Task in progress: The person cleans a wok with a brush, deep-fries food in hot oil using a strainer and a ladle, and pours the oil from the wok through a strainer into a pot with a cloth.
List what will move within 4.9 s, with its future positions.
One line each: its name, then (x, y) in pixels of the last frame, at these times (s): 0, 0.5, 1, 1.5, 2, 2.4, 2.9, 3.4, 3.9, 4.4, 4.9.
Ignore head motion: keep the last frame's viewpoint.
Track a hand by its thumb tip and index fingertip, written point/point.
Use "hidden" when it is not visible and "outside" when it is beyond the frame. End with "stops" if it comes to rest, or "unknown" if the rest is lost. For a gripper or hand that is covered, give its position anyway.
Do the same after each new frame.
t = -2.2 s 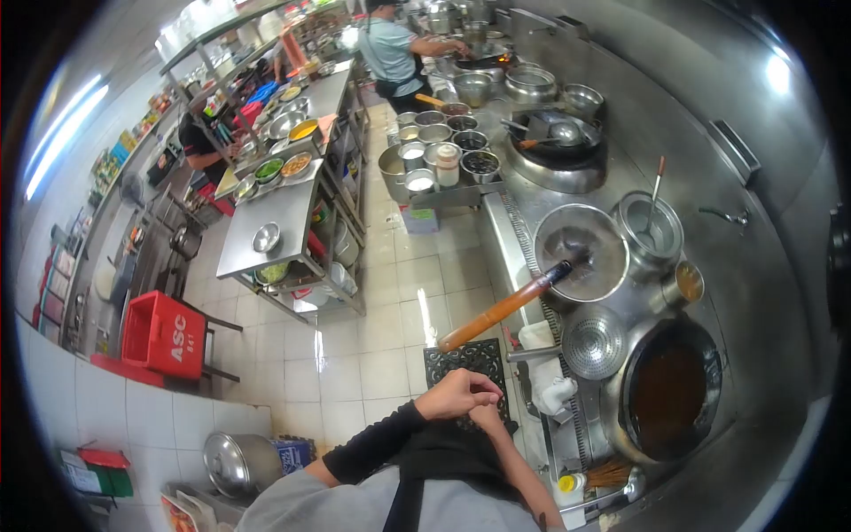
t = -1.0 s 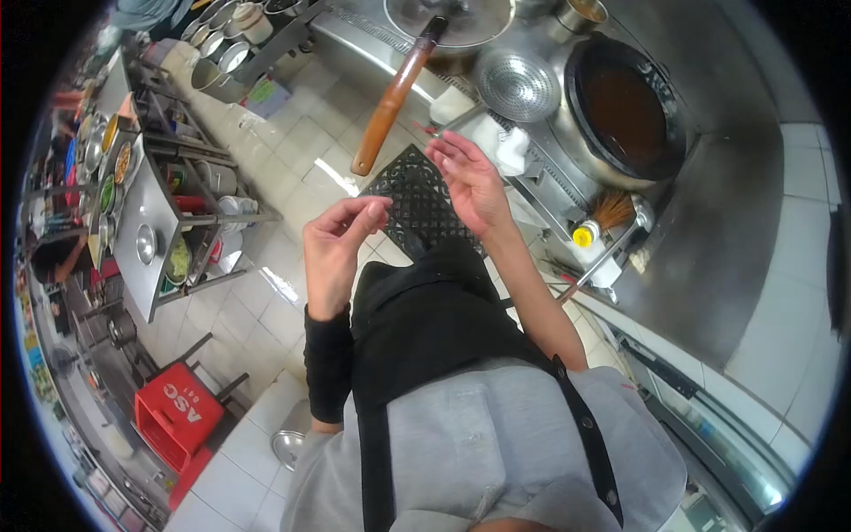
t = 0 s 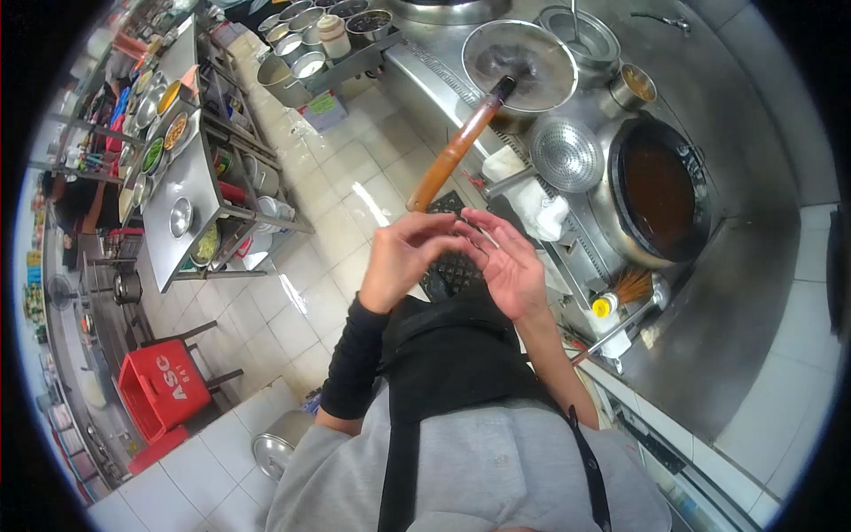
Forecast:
left hand: (447, 234)/(448, 227) (448, 264)/(453, 253) (376, 233)/(368, 242) (333, 229)/(334, 212) (269, 223)/(284, 231) (290, 231)/(301, 239) (348, 222)/(345, 229) (379, 262)/(379, 268) (382, 275)/(386, 276) (373, 281)/(376, 286) (371, 278)/(370, 283)
right hand: (503, 228)/(477, 213) (501, 234)/(462, 221) (416, 270)/(416, 256) (452, 246)/(456, 255) (495, 286)/(493, 288) (518, 326)/(517, 328) (515, 311)/(511, 310) (549, 287)/(552, 287) (500, 329)/(501, 323) (523, 307)/(521, 306) (506, 323)/(506, 323)

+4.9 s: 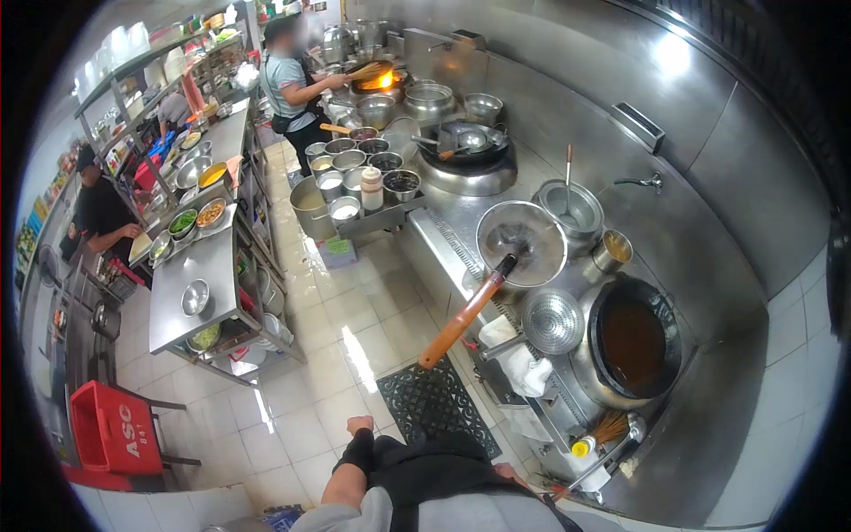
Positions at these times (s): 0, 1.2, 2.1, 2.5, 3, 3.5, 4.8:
left hand: (365, 417)/(363, 421) (382, 400)/(383, 407) (364, 313)/(367, 300) (380, 323)/(382, 323) outside outside (402, 515)/(421, 472)
right hand: (488, 469)/(488, 470) (496, 460)/(493, 464) (496, 441)/(501, 446) (520, 391)/(510, 391) (544, 498)/(520, 493) (533, 505)/(507, 485) (635, 423)/(600, 407)

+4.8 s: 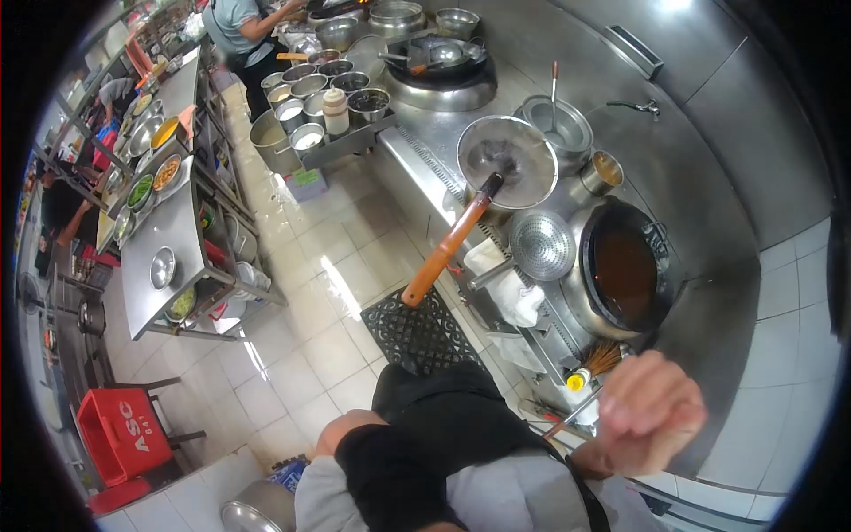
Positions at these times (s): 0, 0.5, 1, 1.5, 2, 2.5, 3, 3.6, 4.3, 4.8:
white cloth: (528, 305) (528, 305) (528, 305) (528, 305) (528, 305) (528, 305) (494, 332) (462, 337) (513, 337) (545, 326)
right hand: (678, 422)/(643, 401) (539, 349)/(519, 331) (482, 357)/(470, 358) (470, 362)/(463, 364) (508, 358)/(504, 334) (701, 438)/(665, 439) (550, 320)/(549, 313) (485, 349)/(492, 334) (523, 339)/(519, 329) (562, 428)/(569, 430)

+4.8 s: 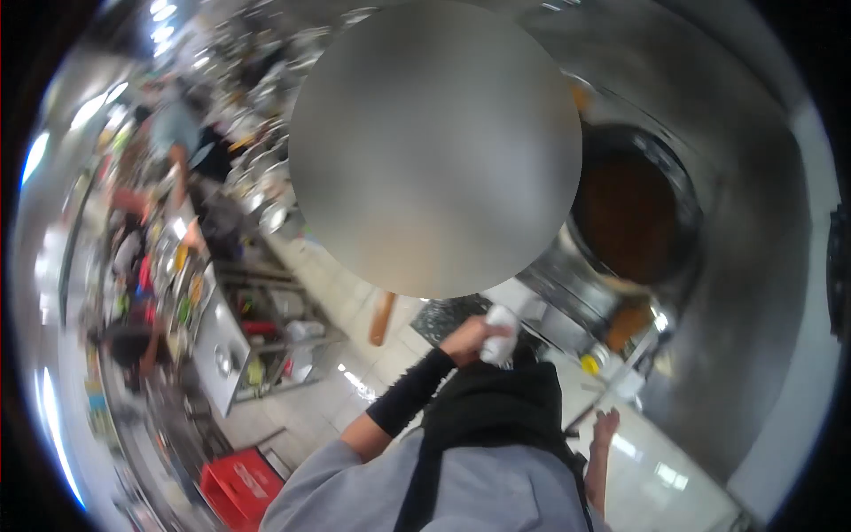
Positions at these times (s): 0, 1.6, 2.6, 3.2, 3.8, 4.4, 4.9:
white cloth: (500, 335) (600, 277) (571, 307) (490, 315) (410, 291) (399, 285) (398, 286)
black wok: (632, 203) (628, 207) (617, 235) (555, 233) (497, 217) stops
long steel ladle with wooden grip: (620, 374) (720, 216) (695, 198) (616, 171) (496, 133) (468, 128) (460, 127)
left hand: (508, 330)/(510, 330) (605, 276)/(605, 271) (577, 293)/(579, 298) (497, 301)/(500, 307) (421, 277)/(428, 280) (412, 272)/(418, 275) (410, 268)/(416, 273)
right hand: (597, 408)/(610, 406) (711, 277)/(714, 277) (720, 268)/(730, 262) (675, 263)/(691, 250) (581, 225)/(596, 205) (562, 209)/(568, 190) (558, 199)/(565, 180)

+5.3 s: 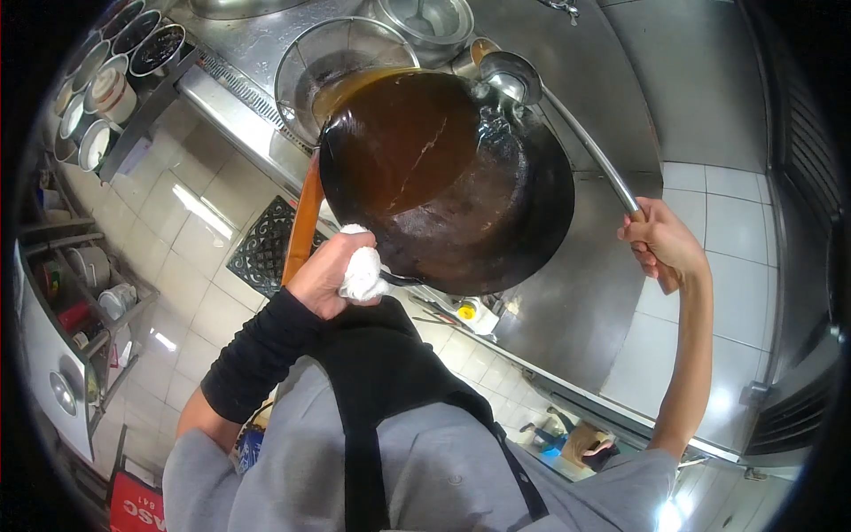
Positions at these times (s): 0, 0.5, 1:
white cloth: (360, 267) (360, 260) (379, 242)
black wok: (445, 182) (457, 176) (473, 153)
long steel ladle with wooden grip: (585, 145) (599, 125) (610, 81)
left hand: (372, 239)/(373, 248) (371, 228)/(375, 240) (389, 205)/(401, 223)
right hand: (624, 234)/(637, 228) (643, 209)/(653, 202) (670, 156)/(679, 152)

